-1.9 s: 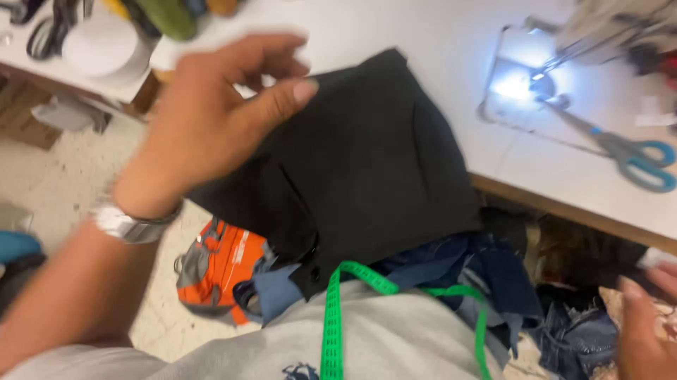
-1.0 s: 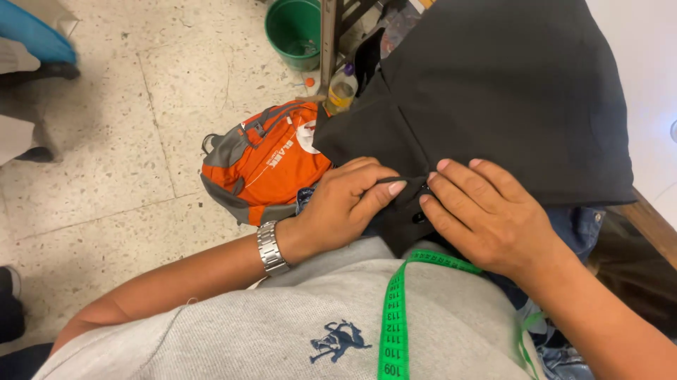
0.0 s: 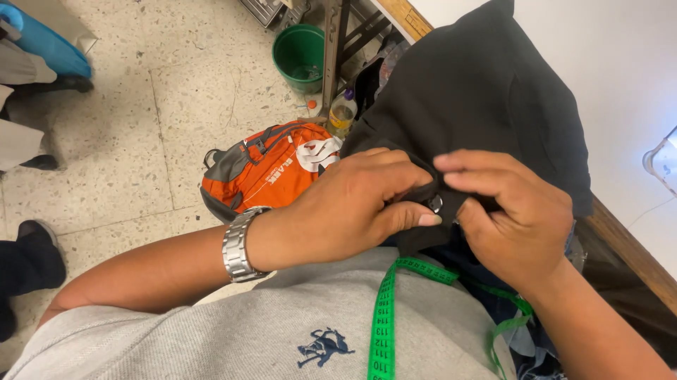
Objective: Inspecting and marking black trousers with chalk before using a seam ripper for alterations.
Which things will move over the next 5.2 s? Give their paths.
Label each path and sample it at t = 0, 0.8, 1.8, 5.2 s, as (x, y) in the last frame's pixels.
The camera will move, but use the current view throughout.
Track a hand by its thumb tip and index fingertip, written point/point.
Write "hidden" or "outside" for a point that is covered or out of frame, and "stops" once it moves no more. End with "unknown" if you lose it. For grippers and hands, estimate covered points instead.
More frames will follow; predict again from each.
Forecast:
black trousers: (471, 121) (485, 117) (491, 113) (562, 49)
left hand: (435, 218)/(420, 201) (406, 190)/(402, 180) (406, 188)/(413, 175) outside
right hand: (467, 180)/(451, 181) (433, 176)/(424, 177) (454, 173)/(431, 170) outside

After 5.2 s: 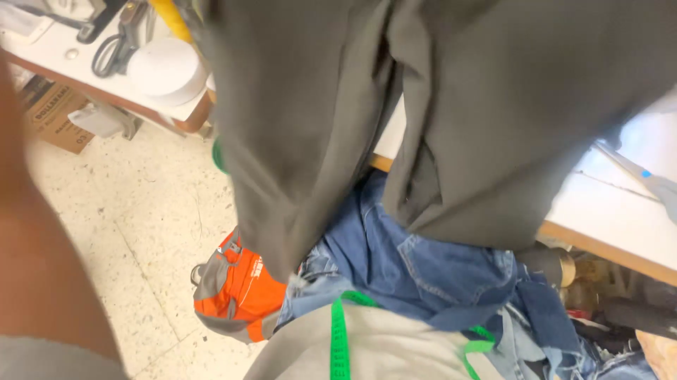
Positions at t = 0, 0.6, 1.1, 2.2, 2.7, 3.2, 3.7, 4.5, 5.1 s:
black trousers: (413, 95) (422, 130) (423, 136) (424, 147) (420, 152) (421, 156) (421, 152) (418, 141) (415, 134)
left hand: (184, 86)/(192, 100) (335, 210)/(316, 164) (304, 180)/(310, 177) (457, 159)/(439, 110) (457, 129)/(432, 84) (465, 117)/(445, 87) (454, 112)/(442, 93) (391, 193)/(391, 199) (392, 180)/(386, 191)
right hand: (658, 198)/(633, 169) (510, 243)/(533, 209) (584, 210)/(563, 210) (508, 211)/(504, 208) (454, 187)/(452, 190) (448, 200)/(447, 207) (421, 205)/(424, 198) (427, 194)/(422, 193) (423, 186)/(425, 195)

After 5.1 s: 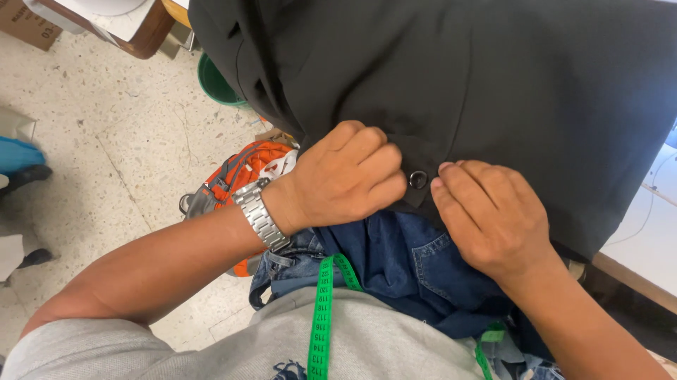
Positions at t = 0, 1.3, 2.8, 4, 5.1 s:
black trousers: (444, 100) (445, 113) (460, 117) (481, 123) (483, 119)
left hand: (398, 165)/(388, 176) (456, 154)/(465, 115) (465, 26)/(443, 23) (535, 38)/(471, 32) (526, 71)/(484, 59)
right hand: (439, 176)/(438, 187) (485, 206)/(477, 210) (446, 218)/(417, 220) (454, 183)/(430, 202) (462, 196)/(433, 239)

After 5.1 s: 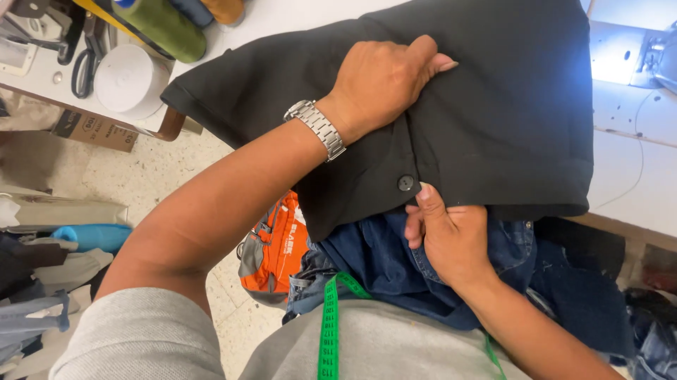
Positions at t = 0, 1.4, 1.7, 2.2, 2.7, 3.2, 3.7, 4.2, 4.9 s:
black trousers: (423, 116) outside (445, 275) (469, 280) outside outside (341, 299) (453, 188) (417, 153)
left hand: (449, 66)/(412, 67) outside (387, 163)/(393, 154) (463, 184)/(479, 167) unknown
right hand: (424, 187)/(413, 233) outside/(245, 289) (528, 169)/(556, 116) outside unknown

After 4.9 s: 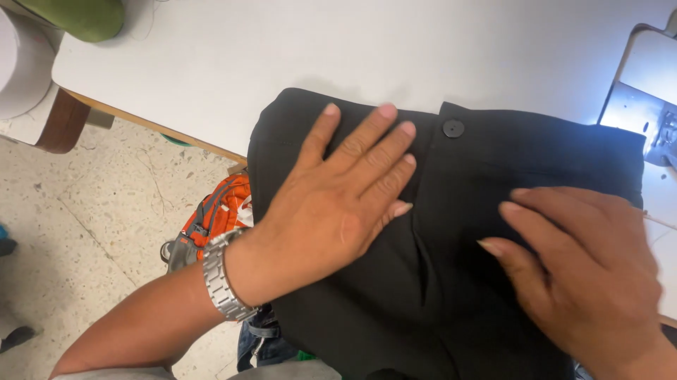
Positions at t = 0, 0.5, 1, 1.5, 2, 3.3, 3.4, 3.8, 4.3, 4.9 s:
black trousers: (444, 232) (430, 234) (442, 240) (444, 250) (436, 248) (439, 243) (439, 243) (440, 245) (401, 213) (401, 213)
left hand: (412, 203)/(411, 160) (396, 180)/(406, 158) (429, 185)/(416, 169) (452, 171)/(443, 181) (436, 194)/(421, 177) (435, 225)/(434, 198) (443, 226)/(447, 195) (454, 233)/(439, 189) (462, 234)/(452, 191) (455, 231)/(449, 195)
right hand: (486, 238)/(506, 211) (402, 268)/(415, 212) (415, 256)/(424, 232) (445, 283)/(448, 274) (466, 283)/(467, 273) (474, 184)/(468, 164) (480, 190)/(452, 167) (489, 192)/(447, 167) (606, 295)/(598, 284) outside

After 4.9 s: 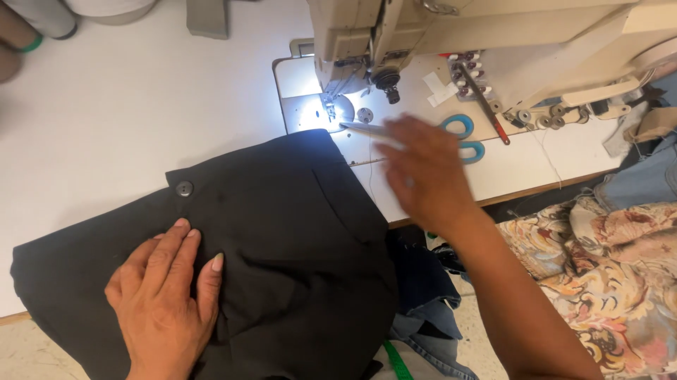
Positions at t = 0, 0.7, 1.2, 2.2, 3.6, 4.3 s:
blue and grey scissors: (423, 137) (423, 126) (407, 119) stops
left hand: (215, 254)/(196, 232) (214, 248)/(198, 229) (210, 246)/(195, 228) (210, 252)/(189, 228) (205, 245)/(189, 227) (216, 253)/(194, 228)
right hand: (387, 163)/(377, 149) (425, 147)/(420, 132) (419, 104)/(435, 68) (391, 70)/(402, 86) (419, 95)/(432, 101) (420, 101)/(423, 91)

